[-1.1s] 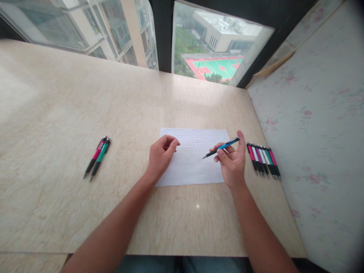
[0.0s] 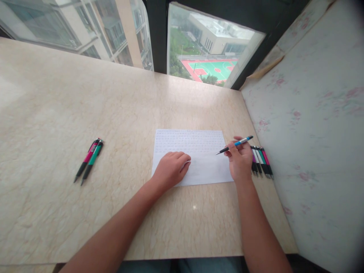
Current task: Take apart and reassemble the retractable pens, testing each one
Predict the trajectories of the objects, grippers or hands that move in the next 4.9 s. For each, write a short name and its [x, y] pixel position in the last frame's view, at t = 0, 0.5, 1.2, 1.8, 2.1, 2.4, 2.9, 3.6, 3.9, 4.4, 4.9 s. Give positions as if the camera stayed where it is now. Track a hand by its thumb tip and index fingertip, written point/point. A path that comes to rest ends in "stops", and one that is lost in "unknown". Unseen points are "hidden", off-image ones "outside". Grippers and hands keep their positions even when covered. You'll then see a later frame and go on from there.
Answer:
blue retractable pen: [235, 145] [233, 155] [229, 153] [230, 152] [231, 152] [233, 153] [236, 153] [226, 148] [221, 146] [221, 146] [224, 142]
left hand: [189, 163]/[189, 163] [194, 173]/[195, 169] [194, 173]/[196, 169] [194, 173]/[195, 168] [193, 173]/[195, 168] [194, 173]/[195, 168] [194, 172]/[195, 168] [193, 172]/[195, 168] [192, 171]/[197, 166] stops
right hand: [230, 143]/[236, 140] [217, 144]/[216, 149] [215, 145]/[216, 153] [217, 145]/[218, 154] [218, 145]/[219, 154] [220, 145]/[220, 154] [222, 144]/[221, 151] [217, 148]/[231, 131] [215, 148]/[237, 133] [215, 148]/[237, 131] [223, 143]/[217, 143]

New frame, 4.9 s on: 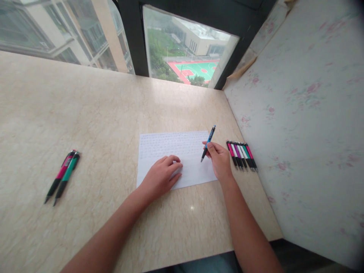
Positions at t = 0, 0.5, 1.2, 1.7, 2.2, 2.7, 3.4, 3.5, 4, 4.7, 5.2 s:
blue retractable pen: [208, 143] [230, 146] [228, 148] [230, 155] stops
green retractable pen (barrel): [68, 175] [68, 175] [68, 175] [68, 175] [68, 175] [69, 171] [124, 159] [125, 159] [164, 151] [167, 160] [165, 159]
pink retractable pen: [61, 175] [61, 175] [61, 175] [61, 175] [61, 175] [61, 173] [119, 158] [119, 157] [114, 162] stops
left hand: [179, 173]/[183, 170] [179, 172]/[183, 169] [179, 172]/[183, 169] [179, 172]/[182, 169] [165, 162]/[170, 158] [66, 175]/[59, 175] [119, 165]/[119, 166] [122, 165]/[120, 167] [165, 150]/[165, 143] [179, 162]/[178, 158] [178, 160]/[176, 157]
right hand: [208, 144]/[203, 144] [231, 149]/[232, 152] [229, 152]/[230, 154] [217, 147]/[218, 151] [182, 167]/[183, 170] [182, 167]/[184, 170] [182, 167]/[183, 169] [182, 167]/[183, 170] [189, 159]/[182, 167] [191, 158]/[191, 169] [194, 157]/[191, 166]

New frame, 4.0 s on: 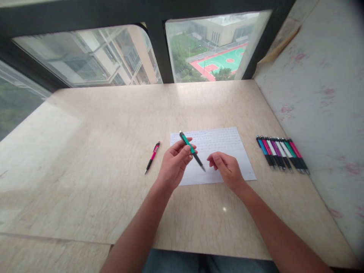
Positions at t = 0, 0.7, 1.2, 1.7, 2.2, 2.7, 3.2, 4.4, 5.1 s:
green retractable pen (barrel): [191, 148] [193, 156] [192, 155] [192, 154] [192, 152] [191, 152] [176, 145] [180, 145] [172, 143]
small metal pen tip cone: [204, 169] hidden hidden [216, 154] [215, 153] [215, 154] [206, 144] [201, 147] [201, 147]
black front barrel section: hidden hidden hidden hidden hidden hidden hidden [196, 148] [188, 144]
left hand: [191, 147]/[191, 140] [205, 158]/[204, 154] [204, 156]/[202, 153] [203, 155]/[202, 151] [202, 153]/[200, 151] [202, 154]/[200, 151] [185, 144]/[184, 142] [190, 148]/[189, 144] [181, 144]/[180, 142]
right hand: [214, 155]/[209, 163] [217, 154]/[217, 165] [220, 153]/[218, 162] [217, 154]/[215, 153] [216, 155]/[214, 155] [216, 155]/[215, 150] [210, 151]/[204, 145] [213, 154]/[210, 151] [208, 152]/[207, 146]

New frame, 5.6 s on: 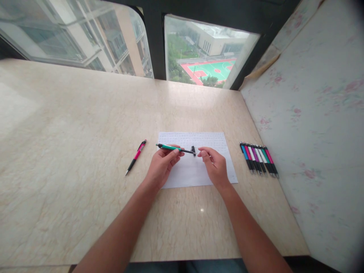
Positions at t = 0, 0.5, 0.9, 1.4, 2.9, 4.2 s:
green retractable pen (barrel): [170, 148] [183, 153] [181, 153] [180, 152] [184, 159] [183, 156]
black front barrel section: [188, 152] [198, 159] [199, 159] [196, 158] [199, 165] [198, 158]
left hand: [180, 150]/[179, 148] [187, 156]/[185, 153] [186, 155]/[183, 154] [186, 154]/[182, 152] [189, 161]/[185, 158] [188, 159]/[184, 156]
right hand: [203, 153]/[198, 151] [198, 158]/[198, 163] [195, 162]/[198, 162] [200, 162]/[198, 158] [199, 168]/[199, 167] [205, 160]/[202, 160]

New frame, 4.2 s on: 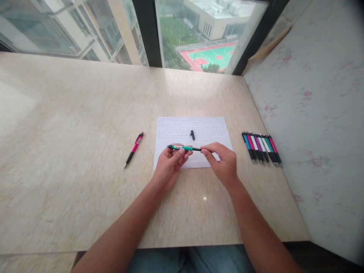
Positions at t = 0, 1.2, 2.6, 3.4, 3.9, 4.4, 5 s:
green retractable pen (barrel): [181, 148] [177, 146] [177, 147] [170, 144] [173, 145] stops
black front barrel section: [197, 149] [215, 147] [196, 137] stops
thin ink refill: hidden [197, 147] [194, 150] [189, 146] [193, 148] stops
small pen spring: hidden hidden [200, 152] [201, 134] [202, 140] [201, 141] hidden
left hand: [186, 150]/[183, 148] [180, 147]/[179, 146] [183, 148]/[179, 147] [176, 145]/[171, 144] [179, 146]/[174, 145] stops
right hand: [204, 151]/[201, 151] [220, 149]/[222, 147] [199, 150]/[199, 153] [203, 135]/[201, 134] [208, 139]/[204, 137] [204, 142]/[202, 139] [203, 140]/[201, 136]

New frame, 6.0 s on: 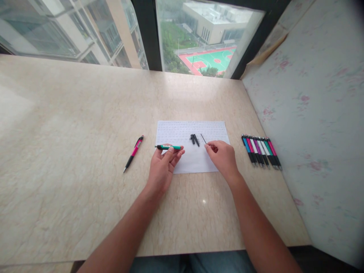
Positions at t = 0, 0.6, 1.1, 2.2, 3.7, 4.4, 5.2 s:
green retractable pen (barrel): [169, 147] [179, 152] [176, 151] [186, 146] [205, 142] [206, 142] [180, 151]
left hand: [175, 148]/[171, 148] [184, 154]/[182, 152] [182, 152]/[180, 151] [187, 156]/[184, 150] [189, 159]/[184, 171] [189, 157]/[189, 162] [183, 151]/[184, 152]
right hand: [207, 145]/[206, 147] [189, 151]/[186, 156] [207, 142]/[205, 143] [192, 153]/[190, 149] [187, 161]/[191, 171] [209, 148]/[211, 150] [207, 144]/[203, 143]

